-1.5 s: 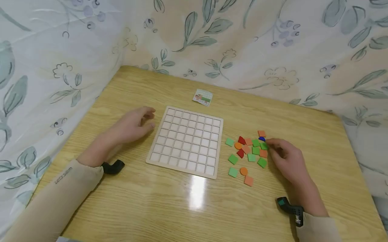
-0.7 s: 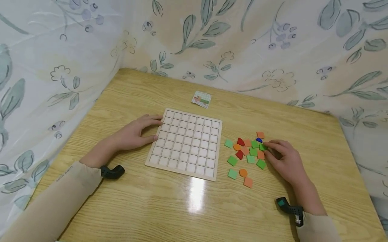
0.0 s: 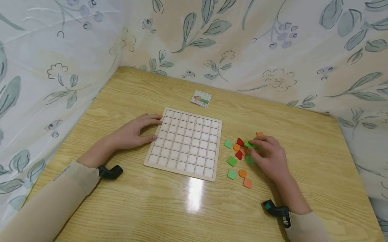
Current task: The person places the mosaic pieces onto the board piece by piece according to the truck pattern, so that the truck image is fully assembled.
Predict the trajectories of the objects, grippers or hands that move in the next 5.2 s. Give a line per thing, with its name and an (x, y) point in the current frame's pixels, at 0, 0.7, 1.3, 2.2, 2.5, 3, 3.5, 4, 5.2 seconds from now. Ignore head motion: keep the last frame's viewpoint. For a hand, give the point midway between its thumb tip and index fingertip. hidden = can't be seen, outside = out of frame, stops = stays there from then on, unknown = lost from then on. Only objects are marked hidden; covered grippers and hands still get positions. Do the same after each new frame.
green square tile: (248, 144) (215, 145) stops
green square tile: (232, 161) (232, 161) (232, 161) (232, 161) (232, 161) (232, 161) (232, 160) (228, 157) (211, 154)
right hand: (252, 147) (219, 148) (215, 148) (219, 149) (227, 155) (234, 165) (234, 163) (231, 160) (213, 159)

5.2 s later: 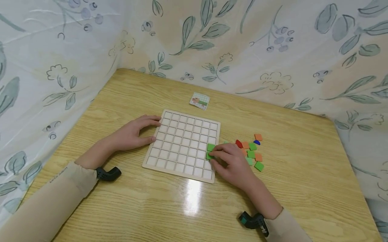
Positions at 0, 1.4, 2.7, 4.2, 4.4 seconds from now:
green square tile: (251, 154) hidden (251, 154) (224, 152) (217, 152)
right hand: (211, 160) (237, 154) (254, 157) (227, 155) (220, 155)

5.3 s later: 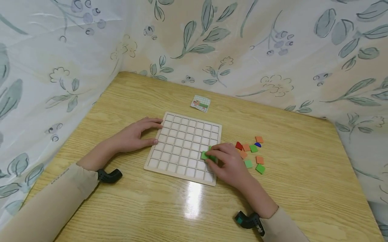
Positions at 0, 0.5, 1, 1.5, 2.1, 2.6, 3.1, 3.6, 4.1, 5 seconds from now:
green square tile: (253, 149) (253, 149) (253, 149) (253, 149) (253, 149) (253, 149) (254, 149) (253, 148) (252, 147) (225, 146)
right hand: (207, 158) (204, 159) (205, 158) (211, 157) (239, 150) (252, 150) (252, 150) (253, 150) (253, 149) (228, 148)

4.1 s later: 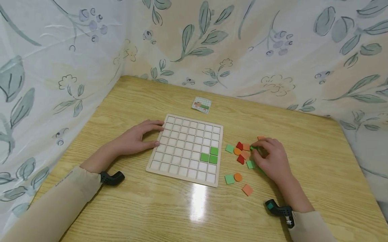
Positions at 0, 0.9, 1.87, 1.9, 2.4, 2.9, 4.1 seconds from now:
green square tile: (253, 148) (227, 148) (206, 149) stops
right hand: (255, 150) (229, 150) (206, 152) (206, 152) (206, 153) (209, 153) (260, 169)

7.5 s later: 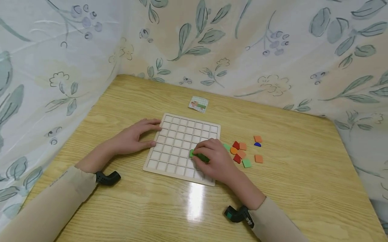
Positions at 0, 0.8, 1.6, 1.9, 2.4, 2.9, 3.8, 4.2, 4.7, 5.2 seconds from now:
light green square tile: (227, 147) (227, 147) (227, 147) (227, 147) (227, 147) (225, 147) (227, 147) (226, 144) (217, 145) (206, 146)
right hand: (194, 158) (193, 159) (207, 152) (221, 151) (228, 150) (228, 150) (230, 150) (229, 147) (220, 147) (209, 148)

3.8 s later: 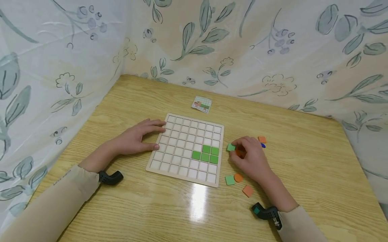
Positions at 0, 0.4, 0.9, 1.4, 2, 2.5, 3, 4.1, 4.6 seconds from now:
light green square tile: (231, 147) (230, 144) (221, 145) (210, 147) (201, 147) (199, 146) stops
right hand: (234, 150) (232, 147) (224, 147) (213, 149) (203, 148) (201, 147) (200, 148) (202, 152) (211, 154)

